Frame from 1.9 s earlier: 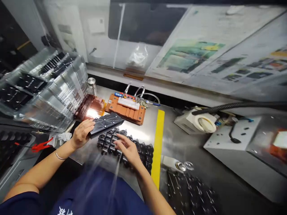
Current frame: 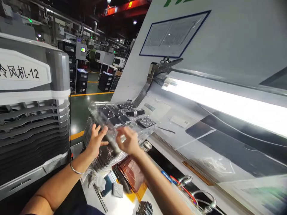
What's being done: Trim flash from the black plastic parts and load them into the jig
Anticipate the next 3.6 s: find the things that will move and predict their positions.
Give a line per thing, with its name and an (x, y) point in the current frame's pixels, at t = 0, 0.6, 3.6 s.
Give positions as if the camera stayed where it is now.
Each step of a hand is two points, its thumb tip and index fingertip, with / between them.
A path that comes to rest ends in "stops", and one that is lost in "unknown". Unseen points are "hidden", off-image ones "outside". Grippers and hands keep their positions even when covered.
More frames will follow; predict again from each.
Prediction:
clear plastic tray of black parts: (123, 118) (109, 179) hidden
left hand: (106, 130)/(95, 124) outside unknown
right hand: (117, 137)/(113, 136) (155, 169)/(147, 156) unknown

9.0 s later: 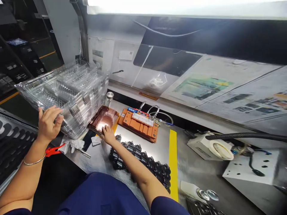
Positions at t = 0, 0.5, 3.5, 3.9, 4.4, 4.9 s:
amber film strip: hidden hidden hidden outside (206, 199) (174, 145)
blue-handled valve lever: (168, 123) (168, 123) (168, 123) (168, 123) (174, 123) (169, 127)
left hand: (59, 112)/(62, 109) (96, 129)/(96, 134) unknown
right hand: (103, 134)/(103, 127) (105, 133)/(104, 133) unknown

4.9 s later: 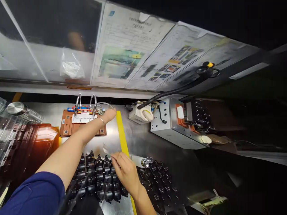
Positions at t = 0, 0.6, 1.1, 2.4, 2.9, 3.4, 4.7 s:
black plastic ribbed part: (119, 169) (119, 169) (119, 169) (119, 169) (124, 159) (86, 129) (87, 121)
amber film strip: (107, 150) (85, 127) (86, 119) (84, 120) (84, 120) (84, 120) hidden
left hand: (112, 114)/(114, 114) (73, 127)/(73, 128) (77, 119)/(71, 122) unknown
right hand: (114, 158)/(110, 157) (99, 126)/(100, 127) (97, 122)/(98, 125) (122, 173)/(123, 165) (121, 165)/(124, 159) (88, 134)/(83, 129) (112, 109)/(111, 107)

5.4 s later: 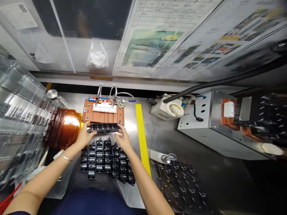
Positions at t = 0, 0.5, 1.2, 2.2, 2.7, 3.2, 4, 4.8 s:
black plastic ribbed part: (104, 128) (78, 153) outside outside outside outside outside hidden
amber film strip: hidden hidden hidden hidden hidden (55, 156) (97, 134) (131, 138)
amber film sheet: (66, 127) (66, 127) (66, 127) (64, 127) (61, 129) (55, 132) (64, 126) (67, 123)
left hand: (93, 130)/(91, 123) (55, 179)/(58, 175) outside (50, 143)/(50, 140) (55, 149)/(59, 144) unknown
right hand: (115, 132)/(116, 124) (82, 191)/(77, 173) (66, 147)/(63, 143) (69, 129)/(72, 128) (54, 148)/(53, 146) (56, 152)/(54, 156) (103, 139)/(105, 139) (137, 147)/(133, 146)

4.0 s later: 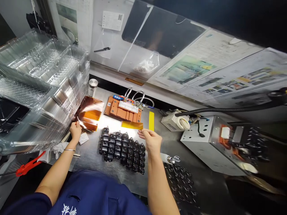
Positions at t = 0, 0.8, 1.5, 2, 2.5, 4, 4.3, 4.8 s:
black plastic ribbed part: (142, 158) (142, 158) (142, 158) hidden hidden (126, 111) stops
amber film strip: (132, 125) (162, 135) (140, 113) (133, 109) (132, 109) hidden hidden hidden
blue-handled valve lever: (149, 107) (150, 108) (153, 111) (153, 111) (153, 111) (153, 111) (153, 108) (153, 108)
left hand: (79, 122)/(79, 124) (155, 110)/(157, 111) (133, 110)/(130, 113) (126, 105)/(122, 106) (125, 105)/(121, 105) (125, 112)/(128, 111) (124, 113)/(128, 111) (123, 110)/(119, 106)
right hand: (140, 129)/(139, 130) (168, 142)/(163, 141) (154, 118)/(151, 119) (142, 115)/(141, 116) (140, 114)/(139, 115) (147, 113)/(147, 111) (153, 109)/(153, 110) (138, 117)/(140, 112)

